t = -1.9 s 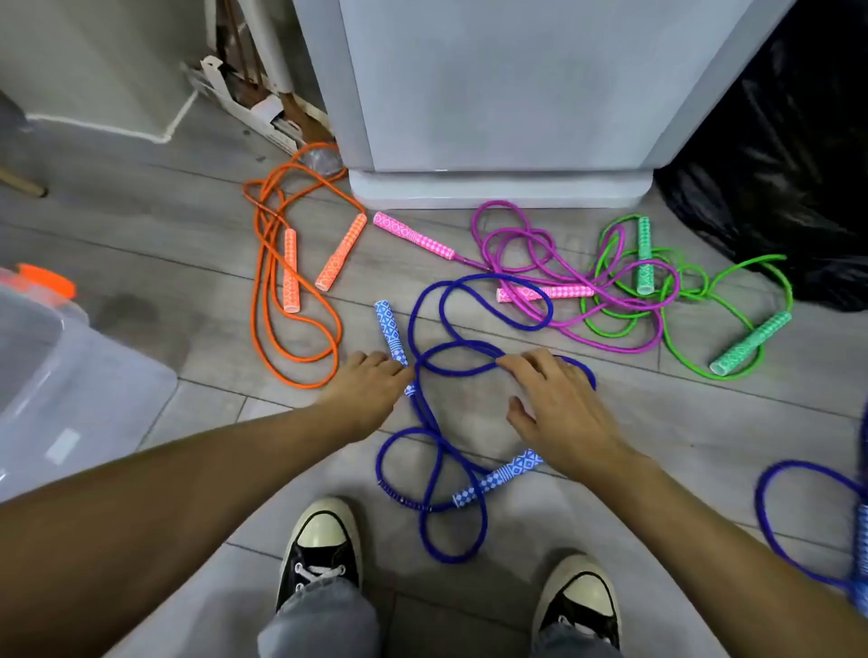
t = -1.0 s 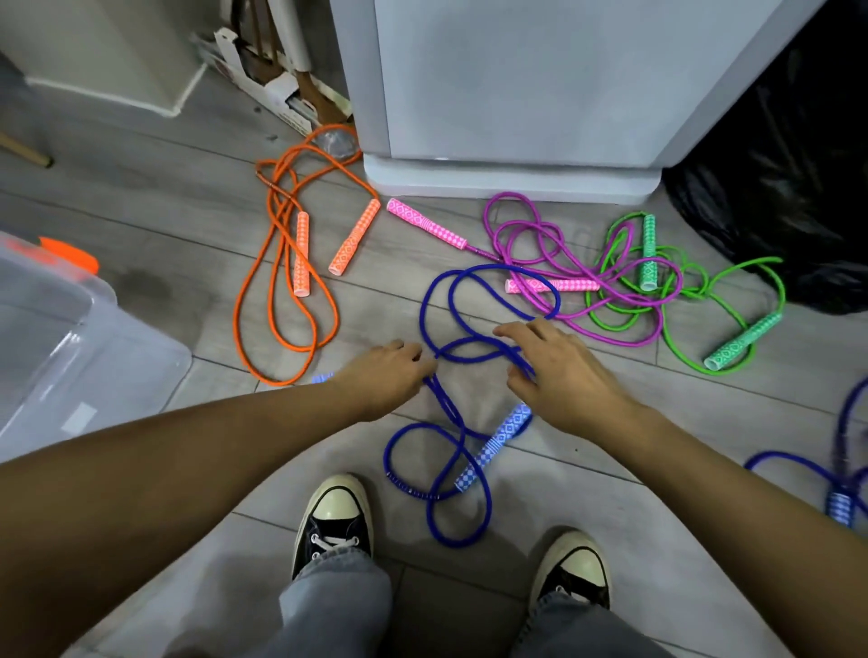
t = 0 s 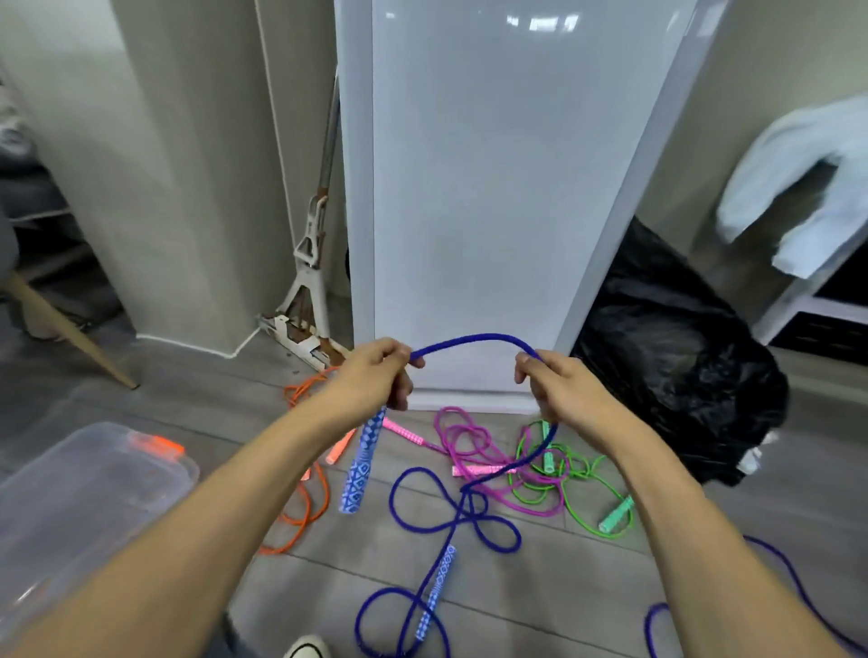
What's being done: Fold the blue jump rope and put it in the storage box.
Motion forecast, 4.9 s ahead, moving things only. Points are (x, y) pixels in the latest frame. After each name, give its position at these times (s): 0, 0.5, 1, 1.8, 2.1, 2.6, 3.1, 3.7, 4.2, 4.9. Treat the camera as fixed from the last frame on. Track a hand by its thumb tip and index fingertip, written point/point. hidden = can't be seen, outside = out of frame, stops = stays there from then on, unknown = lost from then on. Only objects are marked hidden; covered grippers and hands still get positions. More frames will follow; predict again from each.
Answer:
blue jump rope: (461, 499) (479, 492) (466, 466) (443, 427) (438, 448) (439, 414) (456, 421) (413, 393) (422, 387) (429, 372)
left hand: (406, 350)/(423, 371) (419, 320)/(436, 342) (420, 340)/(446, 350) (380, 326)/(393, 322) (338, 321)/(350, 318) (433, 345)/(447, 349) (470, 361)/(480, 380) (386, 321)/(399, 332) (415, 332)/(430, 334) (416, 329)/(427, 333)
right hand: (519, 359)/(518, 378) (525, 339)/(507, 344) (500, 345)/(488, 343) (453, 385)/(443, 399) (506, 386)/(511, 407) (481, 351)/(471, 363) (483, 349)/(480, 357) (488, 376)/(474, 387) (498, 345)/(496, 346) (458, 366)/(442, 365)

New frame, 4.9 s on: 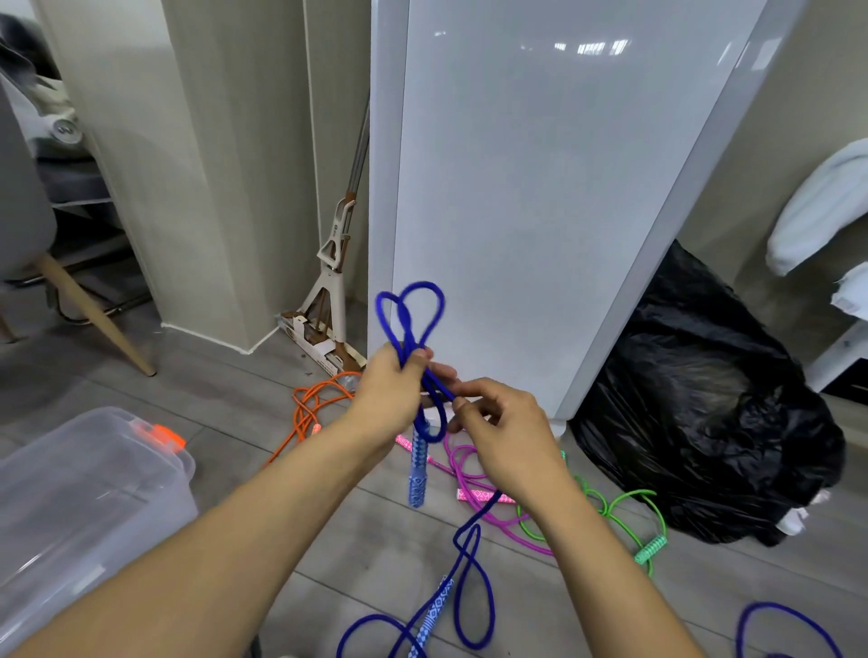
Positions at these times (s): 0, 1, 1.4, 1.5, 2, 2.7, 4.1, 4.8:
blue jump rope: (427, 400) (451, 409) (447, 414) (447, 415) (373, 383) (441, 398) (436, 392) (416, 372)
left hand: (419, 351)/(431, 357) (458, 373)/(467, 378) (462, 389)/(473, 397) (464, 402)/(472, 416) (364, 331)/(379, 341) (450, 367)/(464, 370) (452, 359)/(454, 355) (424, 345)/(424, 354)
right hand: (459, 397)/(442, 394) (475, 381)/(469, 397) (475, 385)/(493, 412) (477, 390)/(486, 412) (518, 423)/(505, 447) (475, 383)/(470, 389) (495, 384)/(478, 402) (491, 393)/(484, 429)

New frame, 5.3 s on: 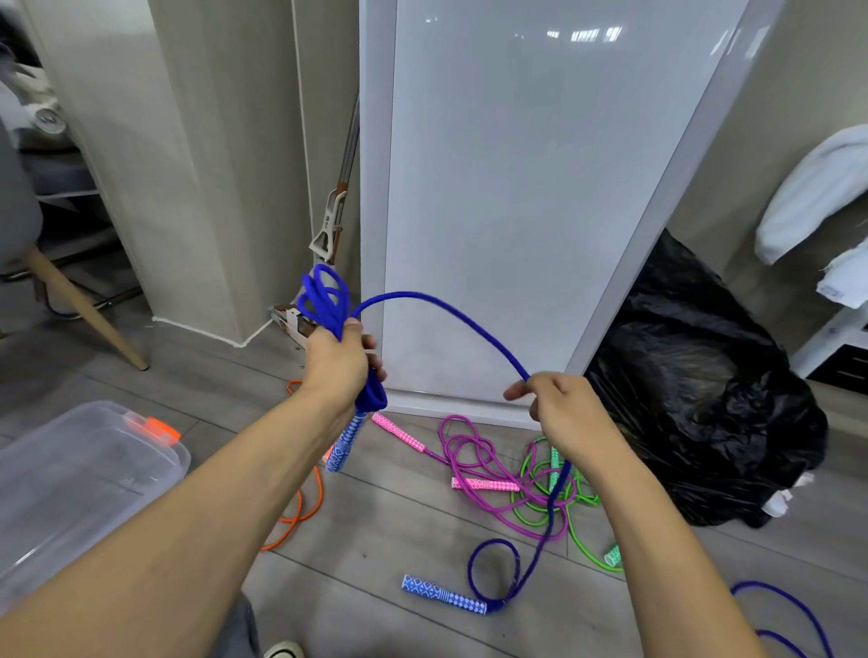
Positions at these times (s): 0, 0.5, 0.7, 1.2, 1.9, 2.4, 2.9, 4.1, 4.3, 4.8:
blue jump rope: (355, 355) (427, 377) (438, 380) (393, 353) (417, 358) (447, 385) (372, 359) (355, 346) (338, 339) (432, 356)
left hand: (354, 324)/(368, 333) (438, 348)/(445, 344) (451, 357)/(458, 362) (388, 319)/(395, 325) (433, 351)/(437, 351) (465, 385)/(461, 398) (376, 339)/(386, 345) (347, 316)/(354, 325) (336, 303)/(343, 316) (452, 358)/(456, 351)
right hand: (531, 378)/(505, 396) (476, 367)/(473, 370) (473, 371)/(470, 379) (457, 389)/(447, 411) (473, 384)/(461, 395) (476, 372)/(476, 386) (530, 384)/(522, 393) (449, 409)/(433, 419) (478, 430)/(475, 453) (476, 366)/(469, 380)

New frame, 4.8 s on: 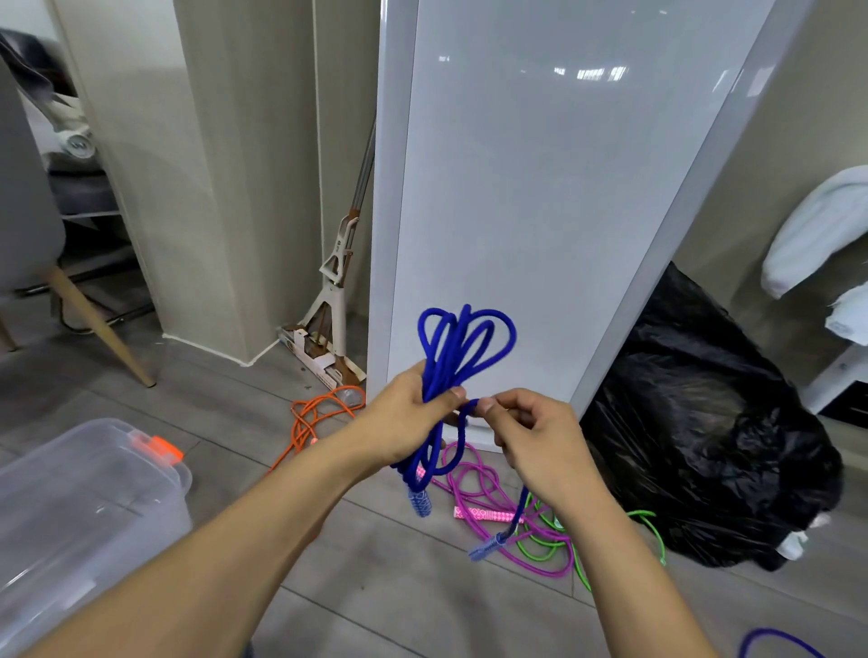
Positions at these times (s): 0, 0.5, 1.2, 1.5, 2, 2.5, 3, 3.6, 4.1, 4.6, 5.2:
blue jump rope: (442, 387) (445, 397) (492, 487) (514, 437) (461, 387) (484, 478) (443, 391) (486, 432) (436, 418) (435, 391) (445, 378)
left hand: (462, 389)/(466, 383) (459, 397)/(457, 397) (467, 482)/(467, 476) (529, 458)/(534, 448) (449, 382)/(454, 369) (466, 467)/(478, 455) (435, 393)/(423, 377) (469, 424)/(479, 417) (440, 433)/(433, 424) (445, 408)/(452, 403) (448, 382)/(466, 376)
right hand: (486, 398)/(478, 412) (485, 409)/(473, 414) (502, 436)/(509, 427) (513, 431)/(521, 432) (476, 433)/(447, 439) (489, 428)/(498, 428) (468, 451)/(451, 465) (532, 418)/(528, 423) (570, 400)/(550, 363) (578, 361)/(573, 344) (615, 357)/(602, 391)

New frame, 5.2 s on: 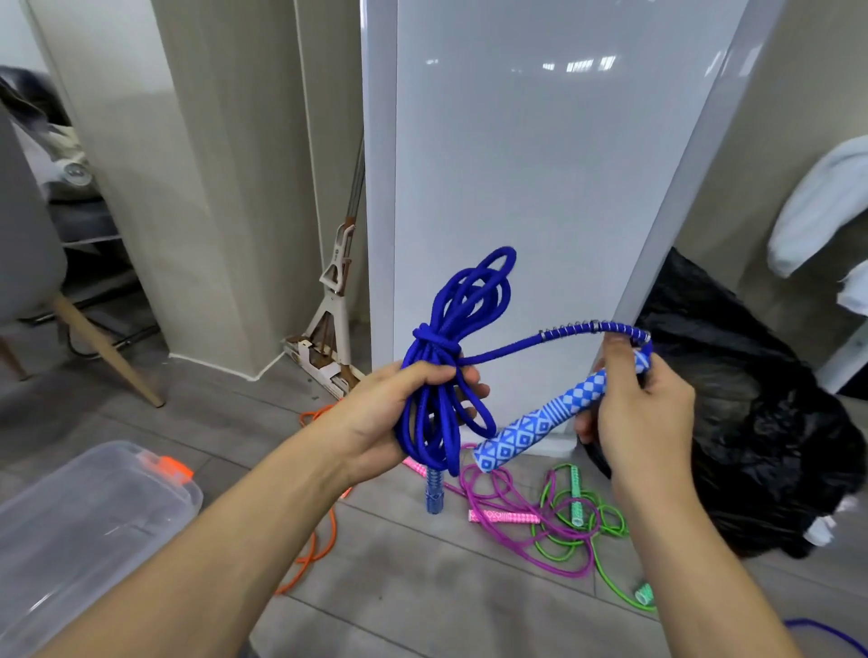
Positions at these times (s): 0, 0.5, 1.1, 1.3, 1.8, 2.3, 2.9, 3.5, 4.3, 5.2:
blue jump rope: (445, 373) (437, 365) (411, 357) (422, 349) (428, 367) (411, 385) (375, 367) (350, 388) (387, 399) (327, 423)
left hand: (448, 378)/(467, 370) (449, 372)/(462, 363) (421, 347)/(425, 339) (428, 338)/(439, 329) (439, 365)/(438, 356) (412, 366)/(411, 358) (368, 347)/(367, 346) (325, 352)/(321, 359) (406, 392)/(386, 376) (292, 465)/(273, 429)
right hand: (618, 340)/(606, 376) (591, 352)/(577, 371) (531, 342)/(510, 362) (536, 351)/(521, 375) (477, 367)/(460, 387) (407, 460)/(438, 471) (437, 534)/(456, 467) (403, 480)/(417, 476) (507, 468)/(511, 451) (352, 462)/(349, 430)

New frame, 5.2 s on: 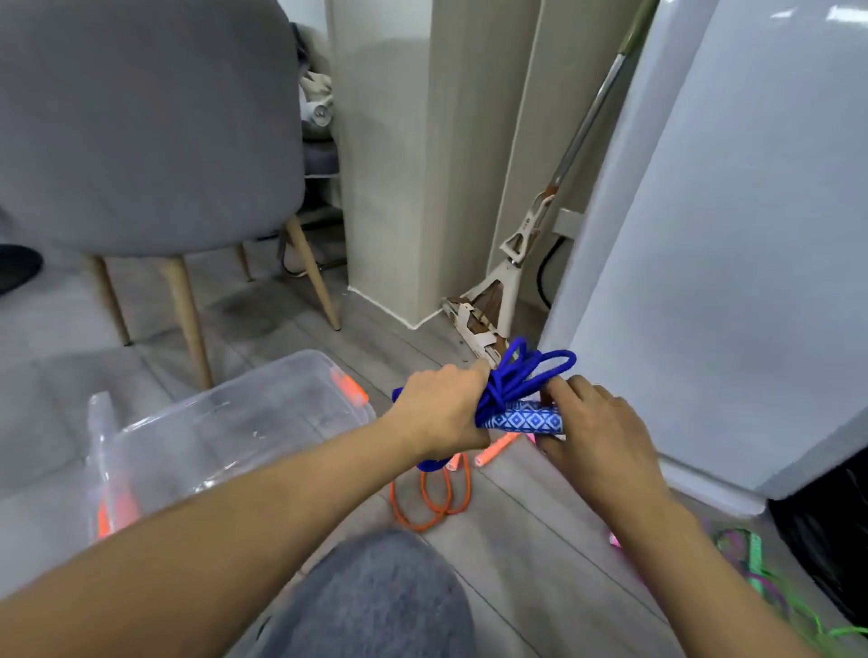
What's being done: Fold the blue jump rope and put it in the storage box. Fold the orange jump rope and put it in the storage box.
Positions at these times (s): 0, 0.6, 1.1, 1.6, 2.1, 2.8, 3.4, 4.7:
blue jump rope: (499, 396) (250, 427) (199, 491) (184, 533) (176, 523) (176, 523) (176, 523) hidden
orange jump rope: (445, 482) (445, 482) (445, 482) (445, 482) (445, 482) (445, 482) (445, 407) (713, 599)
left hand: (476, 430)/(465, 389) (239, 445)/(212, 433) (215, 467)/(164, 490) (207, 509)/(188, 494) (332, 417)/(334, 406) (457, 484)/(455, 469) (422, 465)/(411, 455) (660, 384)/(648, 419)
right hand: (532, 446)/(537, 412) (316, 445)/(308, 417) (297, 441)/(303, 435) (286, 448)/(292, 443) (382, 432)/(384, 418) (475, 470)/(472, 450) (478, 497)/(482, 493) (650, 407)/(643, 431)

